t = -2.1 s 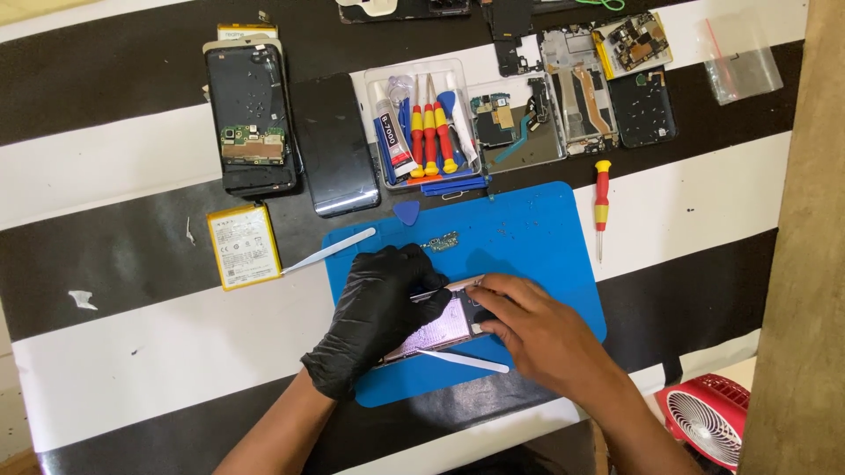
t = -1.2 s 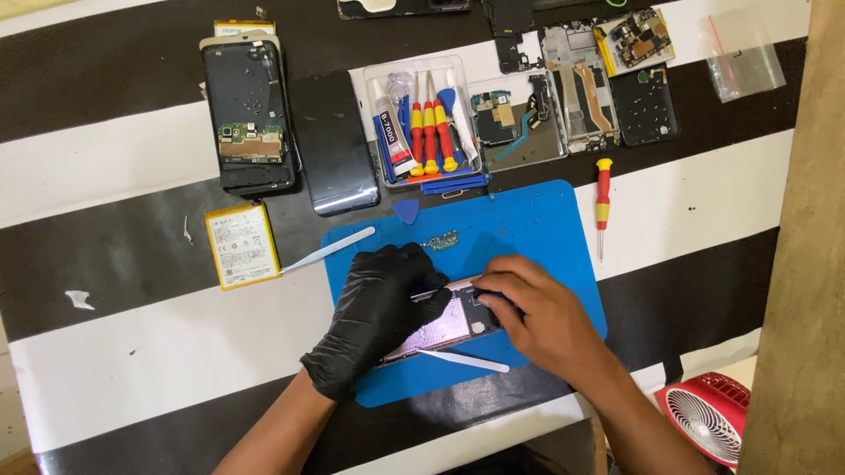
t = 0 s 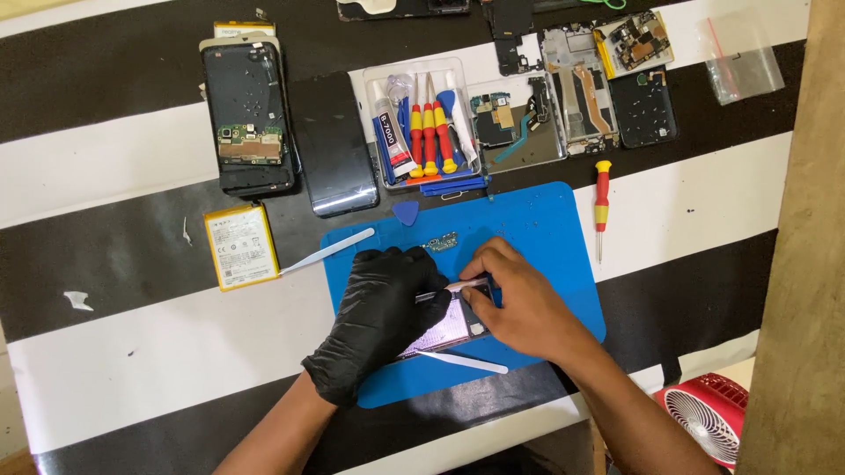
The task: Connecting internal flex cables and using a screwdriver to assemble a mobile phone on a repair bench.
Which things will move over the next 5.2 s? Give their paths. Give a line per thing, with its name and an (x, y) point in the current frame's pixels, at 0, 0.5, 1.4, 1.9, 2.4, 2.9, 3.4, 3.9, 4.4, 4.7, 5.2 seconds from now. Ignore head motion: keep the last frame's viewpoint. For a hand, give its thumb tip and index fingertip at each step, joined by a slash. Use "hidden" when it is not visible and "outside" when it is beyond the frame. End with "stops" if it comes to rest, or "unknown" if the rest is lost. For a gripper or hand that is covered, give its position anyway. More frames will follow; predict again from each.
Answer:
left hand: (443, 293)/(436, 294) (446, 293)/(435, 292) (453, 296)/(435, 292) (452, 298)/(435, 291) (453, 297)/(436, 292) (463, 297)/(437, 287) stops
right hand: (471, 292)/(465, 282) (467, 290)/(470, 285) (477, 291)/(469, 286) (486, 283)/(468, 278) (494, 322)/(490, 279) (477, 322)/(483, 272) (470, 324)/(482, 272) (480, 312)/(480, 276) (473, 320)/(484, 271) (488, 326)/(489, 277) (502, 327)/(501, 286)

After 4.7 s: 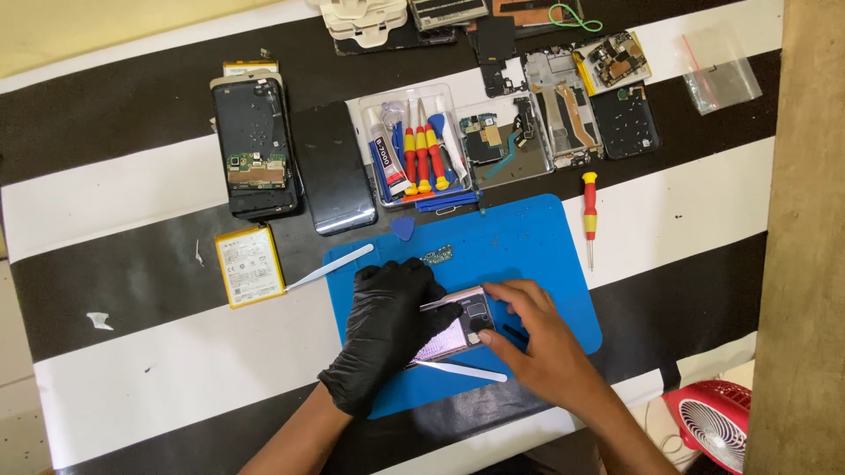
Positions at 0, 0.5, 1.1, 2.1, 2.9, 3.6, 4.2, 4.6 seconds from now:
left hand: (458, 308)/(433, 299) (459, 309)/(434, 300) (460, 309)/(435, 299) (434, 315)/(439, 291) (428, 326)/(433, 301) (434, 319)/(437, 293) (428, 321)/(432, 295) (427, 323)/(431, 297)
right hand: (484, 335)/(485, 288) (498, 336)/(496, 296) (502, 346)/(494, 316) (477, 337)/(468, 308) (499, 357)/(453, 312) (474, 332)/(459, 307) (463, 313)/(459, 305) (467, 310)/(455, 309)

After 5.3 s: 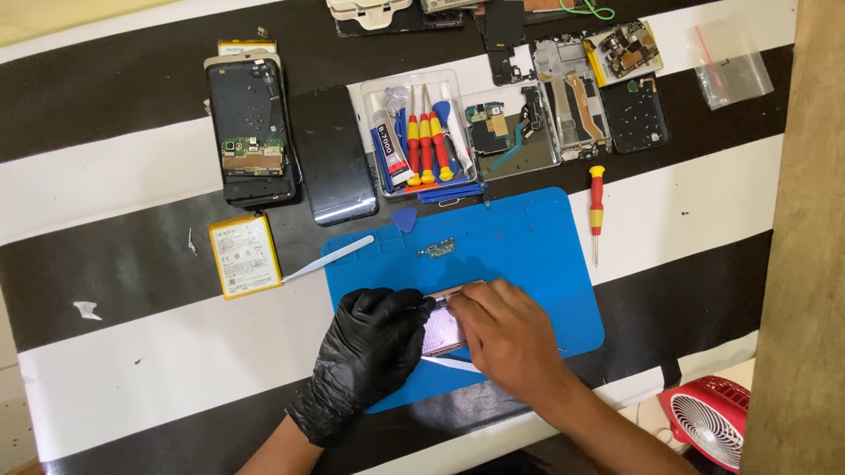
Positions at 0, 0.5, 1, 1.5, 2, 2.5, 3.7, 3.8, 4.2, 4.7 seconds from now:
right hand: (455, 311)/(449, 300) (450, 310)/(448, 300) (454, 313)/(452, 303) (457, 312)/(443, 308) (450, 316)/(446, 300) (458, 314)/(457, 302) (491, 280)/(502, 235) (480, 281)/(493, 240) (478, 281)/(488, 247) (480, 280)/(487, 250)

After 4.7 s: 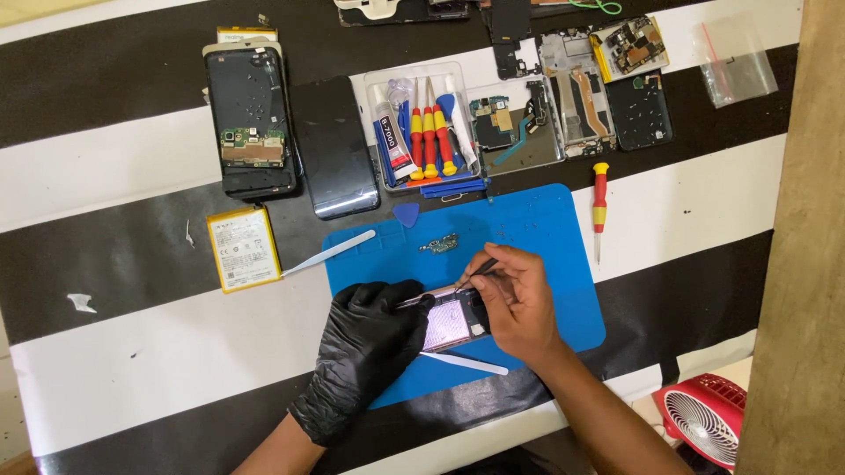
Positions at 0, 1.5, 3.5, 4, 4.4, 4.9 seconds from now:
small black screwdriver: (479, 272) (527, 272) stops
left hand: (432, 327)/(430, 293) (431, 340)/(428, 302) (432, 336)/(433, 307) (442, 338)/(431, 313) (438, 339)/(435, 316) (429, 332)/(434, 303)
right hand: (481, 276)/(489, 246) (529, 278)/(536, 241) outside outside unknown

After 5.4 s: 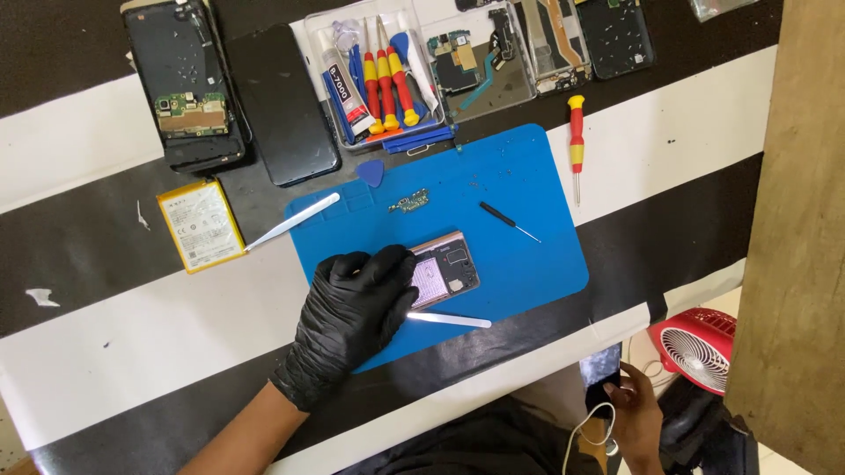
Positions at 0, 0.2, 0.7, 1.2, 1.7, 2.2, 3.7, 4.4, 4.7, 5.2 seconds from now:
black smartphone with white charging cable: (602, 379) (601, 375) (597, 371) (598, 373) (598, 374) (598, 373) (594, 396) hidden hidden hidden
right hand: (610, 386)/(622, 367) (608, 385)/(620, 361) (572, 395)/(625, 362) (566, 397)/(625, 365) (581, 384)/(625, 364) (575, 395)/(627, 365) (583, 426)/(612, 397) (639, 456)/(631, 457) (516, 317)/(504, 292) (429, 285)/(421, 255)

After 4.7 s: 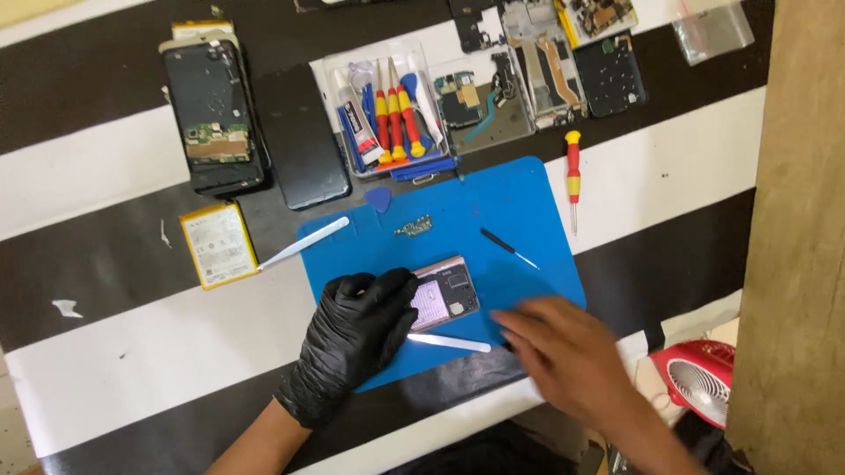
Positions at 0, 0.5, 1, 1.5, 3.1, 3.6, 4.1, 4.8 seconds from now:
left hand: (411, 312)/(414, 285) (413, 316)/(409, 282) (403, 320)/(402, 290) (388, 319)/(387, 289) (394, 315)/(397, 289) (393, 317)/(396, 288) (393, 316)/(393, 293) (392, 316)/(391, 295)
right hand: (515, 342)/(504, 318) (432, 308)/(425, 279) (439, 313)/(418, 287) (439, 310)/(421, 287) unknown

